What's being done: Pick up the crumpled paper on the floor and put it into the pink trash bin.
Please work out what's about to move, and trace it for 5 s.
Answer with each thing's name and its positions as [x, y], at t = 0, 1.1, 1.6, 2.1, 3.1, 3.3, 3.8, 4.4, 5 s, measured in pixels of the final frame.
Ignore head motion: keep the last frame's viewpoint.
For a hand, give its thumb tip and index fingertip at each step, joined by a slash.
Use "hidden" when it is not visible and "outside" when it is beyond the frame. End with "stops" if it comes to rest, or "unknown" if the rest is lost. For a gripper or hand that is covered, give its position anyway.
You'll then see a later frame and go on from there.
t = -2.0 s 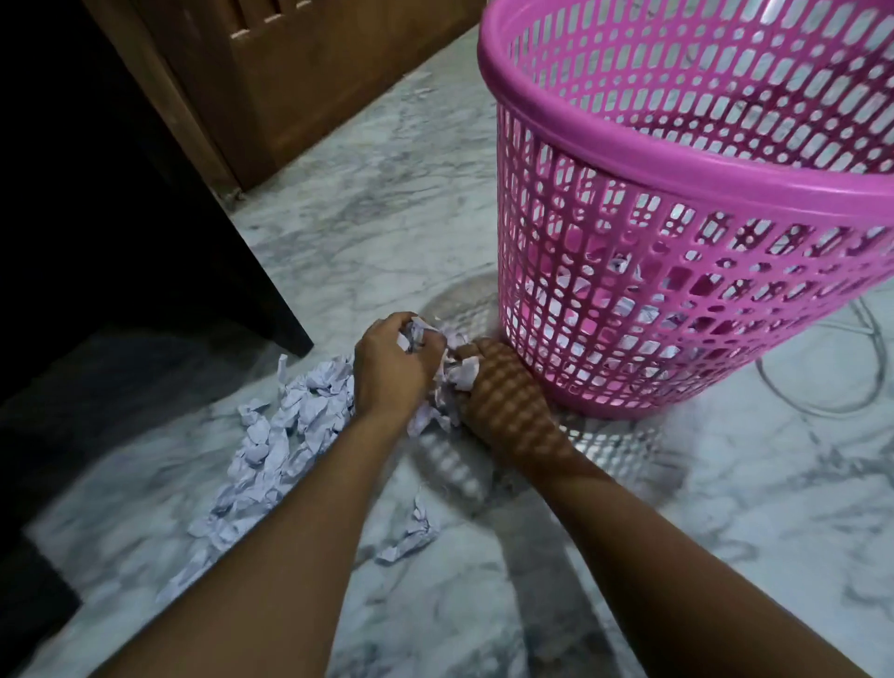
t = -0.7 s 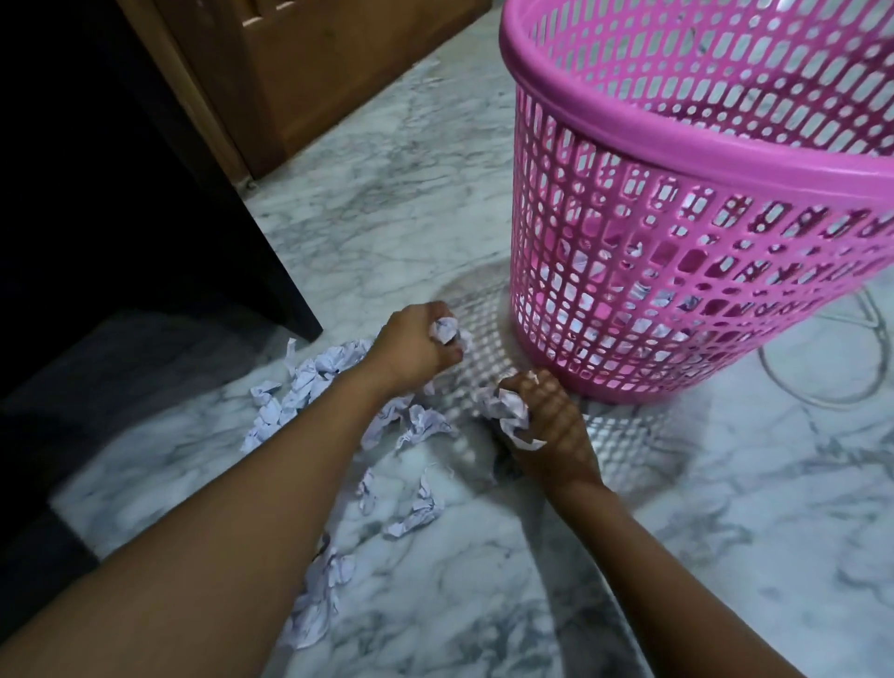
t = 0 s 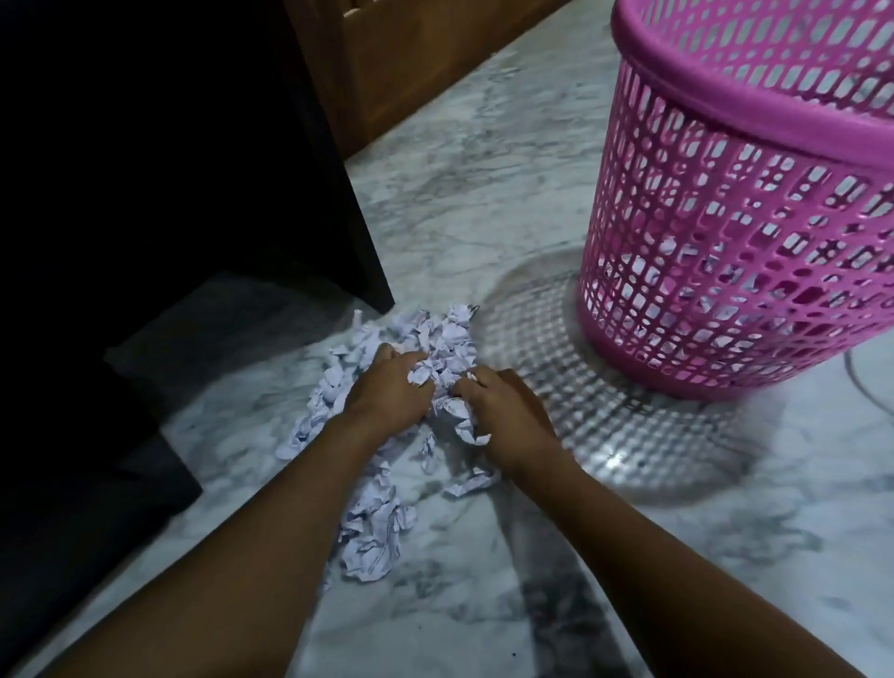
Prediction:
handful of crumpled white paper: [422, 369] [448, 300] outside hidden hidden hidden hidden hidden hidden
handful of crumpled white paper: [461, 405] [552, 309] outside hidden hidden hidden hidden hidden hidden
handful of crumpled white paper: [372, 528] [372, 528] [372, 528] [372, 528] [372, 528] [372, 528] [372, 528] [341, 493] [274, 452]
handful of crumpled white paper: [335, 384] [335, 384] [335, 384] [335, 384] [335, 384] [335, 384] [335, 384] [335, 384] [374, 438]
left hand: [431, 378]/[424, 351] [470, 309]/[445, 316] outside [744, 3]/outside [419, 318]/[392, 295] [396, 480]/[325, 408] [412, 540]/[363, 457] [348, 515]/[342, 506] [304, 453]/[290, 455]
right hand: [471, 420]/[456, 399] [510, 284]/[537, 310] outside outside [550, 427]/[524, 383] [466, 476]/[466, 423] [427, 481]/[432, 459] [432, 431]/[419, 401] [387, 441]/[379, 423]

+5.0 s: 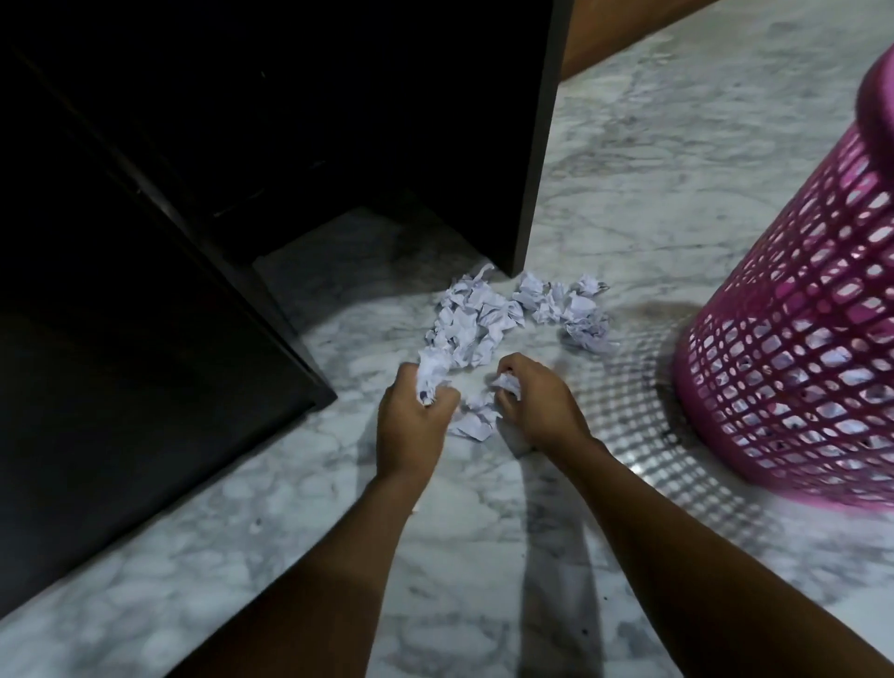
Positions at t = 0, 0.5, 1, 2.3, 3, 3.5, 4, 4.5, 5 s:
handful of crumpled white paper: [430, 377] [378, 356] [363, 378] [426, 349] [458, 331] [459, 343] [425, 298] [464, 289] [484, 281]
handful of crumpled white paper: [503, 387] [456, 420] [442, 425] [503, 421] [472, 301] [486, 314] [534, 305] [525, 318] [547, 313]
left hand: [449, 385]/[432, 384] [391, 361]/[383, 367] [372, 381]/[370, 351] [432, 349]/[422, 328] [485, 348]/[464, 325] [474, 355]/[458, 345] [430, 312]/[418, 311] [465, 306]/[452, 294] [479, 291]/[471, 295]
right hand: [503, 393]/[498, 376] [440, 433]/[455, 414] [434, 419]/[428, 404] [487, 446]/[498, 419] [479, 314]/[469, 282] [478, 336]/[475, 331] [524, 319]/[516, 315] [517, 339]/[502, 324] [535, 332]/[520, 319]

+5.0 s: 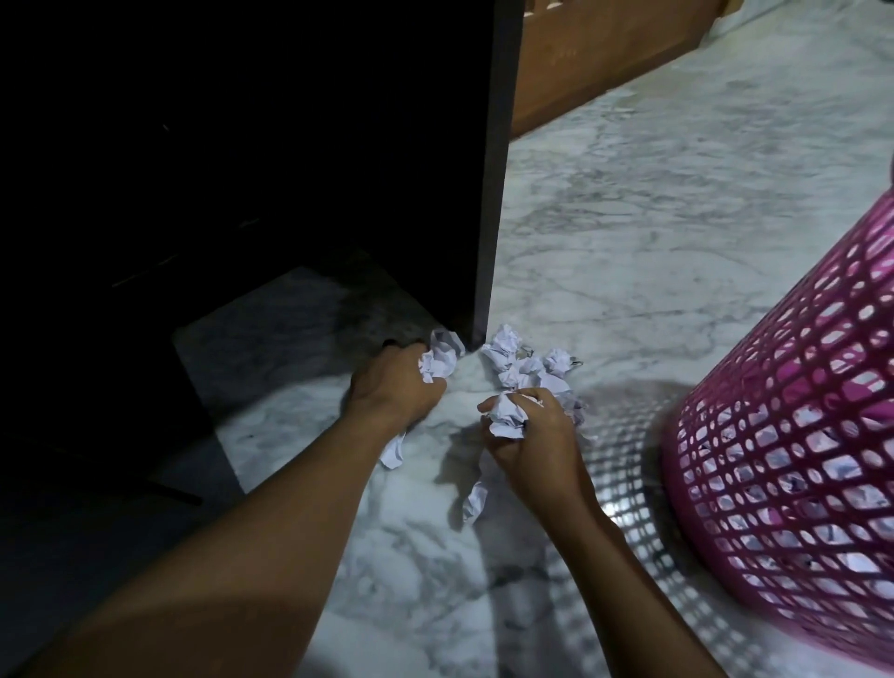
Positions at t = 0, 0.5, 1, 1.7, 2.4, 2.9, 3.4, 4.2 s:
handful of crumpled white paper: [439, 359] [436, 361] outside hidden hidden hidden hidden hidden
handful of crumpled white paper: [508, 415] [539, 366] hidden hidden hidden hidden hidden hidden
small bunch of crumpled paper scraps: [534, 369] [534, 369] [534, 369] [534, 369] [534, 369] [534, 369] [538, 370] [542, 341]
left hand: [434, 370]/[426, 371] [447, 368]/[429, 382] outside outside [477, 500]/[460, 435] [487, 401]/[483, 387] [537, 401]/[524, 352] [527, 346]/[521, 334]
right hand: [497, 429]/[480, 410] [519, 371]/[520, 384] unknown

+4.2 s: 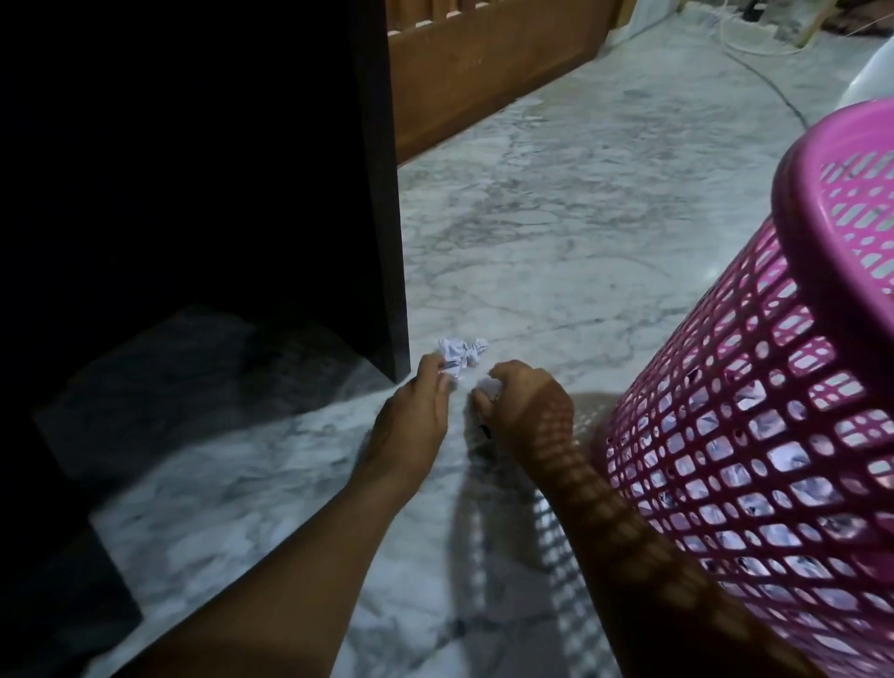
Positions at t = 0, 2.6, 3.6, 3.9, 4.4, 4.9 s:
pink plastic trash bin: [782, 405] [782, 405] [782, 405] [804, 421] [667, 428] [518, 462]
small bunch of crumpled paper scraps: [468, 366] [493, 403] hidden hidden hidden hidden
left hand: [451, 376]/[446, 362] [418, 411]/[427, 409] outside [861, 227]/[781, 168] [576, 345]/[557, 294] [124, 630]/[183, 495]
right hand: [479, 382]/[496, 386] [495, 394]/[493, 396] outside outside outside outside

